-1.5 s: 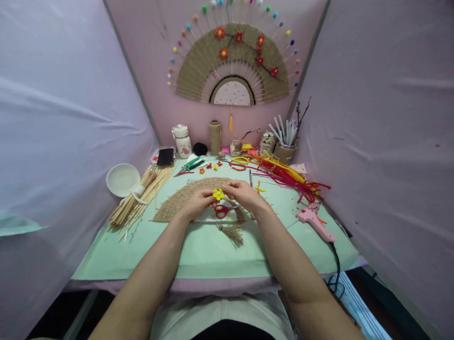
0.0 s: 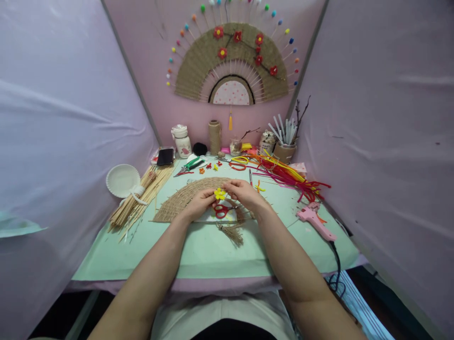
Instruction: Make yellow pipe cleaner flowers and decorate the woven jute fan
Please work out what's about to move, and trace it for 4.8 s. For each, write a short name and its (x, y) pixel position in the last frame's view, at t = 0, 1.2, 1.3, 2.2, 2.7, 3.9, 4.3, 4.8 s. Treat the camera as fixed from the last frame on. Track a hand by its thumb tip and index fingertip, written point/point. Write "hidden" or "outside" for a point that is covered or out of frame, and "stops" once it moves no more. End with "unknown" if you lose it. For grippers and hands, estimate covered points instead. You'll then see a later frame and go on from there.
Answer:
yellow pipe cleaner flower: (220, 194) (217, 194) (217, 194) (220, 206) (218, 195) (213, 185) (213, 184) (216, 188)
left hand: (221, 195)/(219, 200) (220, 196)/(221, 195) (220, 195)/(220, 195) (220, 205)/(222, 207) (218, 197)/(219, 198) (213, 188)/(216, 187) (213, 187)/(215, 187) (214, 191)/(218, 189)
right hand: (223, 185)/(223, 190) (220, 188)/(224, 194) (220, 190)/(223, 194) (219, 198)/(222, 203) (220, 189)/(221, 194) (216, 188)/(218, 190) (216, 186)/(216, 190) (221, 184)/(223, 190)

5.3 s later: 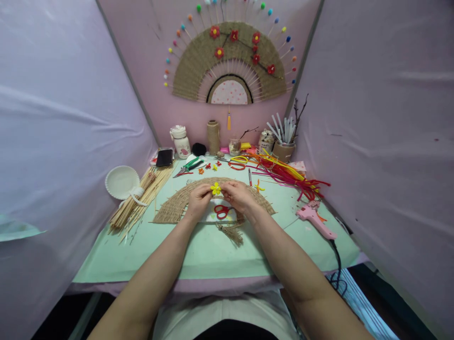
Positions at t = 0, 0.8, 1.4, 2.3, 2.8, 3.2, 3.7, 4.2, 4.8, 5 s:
right hand: (220, 186)/(224, 190) (216, 186)/(218, 189) (218, 185)/(219, 189) (218, 186)/(212, 182) (217, 186)/(212, 184) (220, 183)/(216, 183) (218, 185)/(217, 187) (220, 187)/(221, 188) (220, 181)/(220, 183) (219, 183)/(220, 181)

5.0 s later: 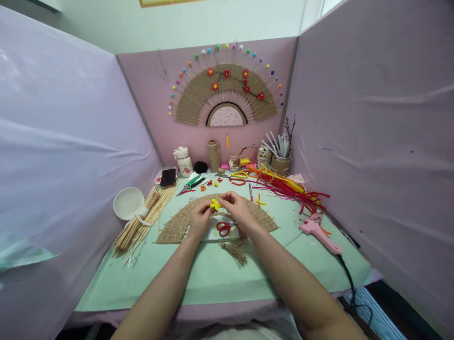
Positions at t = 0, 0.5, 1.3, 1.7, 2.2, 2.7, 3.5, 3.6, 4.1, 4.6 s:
left hand: (214, 207)/(217, 206) (212, 203)/(213, 202) (214, 205)/(215, 203) (216, 205)/(217, 206) (211, 202)/(211, 201) (216, 205)/(212, 194) (214, 206)/(212, 192) (215, 207)/(212, 192) (211, 207)/(210, 193) (208, 208)/(206, 194)
right hand: (220, 200)/(222, 198) (223, 197)/(222, 200) (218, 198)/(219, 209) (217, 201)/(220, 208) (215, 205)/(214, 203) (221, 201)/(217, 201) (220, 204)/(215, 203) (220, 204)/(215, 203) (224, 199)/(220, 197) (216, 204)/(212, 202)

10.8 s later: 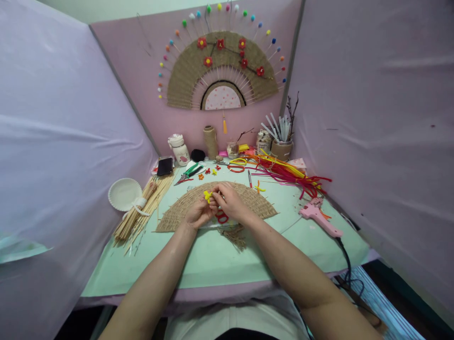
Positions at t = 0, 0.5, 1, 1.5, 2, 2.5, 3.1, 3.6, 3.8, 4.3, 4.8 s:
yellow pipe cleaner flower: (207, 195) (211, 193) (211, 196) (214, 198) (215, 203) (211, 198) (208, 192) stops
left hand: (213, 199)/(210, 193) (213, 198)/(211, 194) (214, 201)/(212, 198) (214, 200)/(215, 198) (215, 205)/(215, 203) (212, 198)/(212, 198) (210, 194)/(210, 192) stops

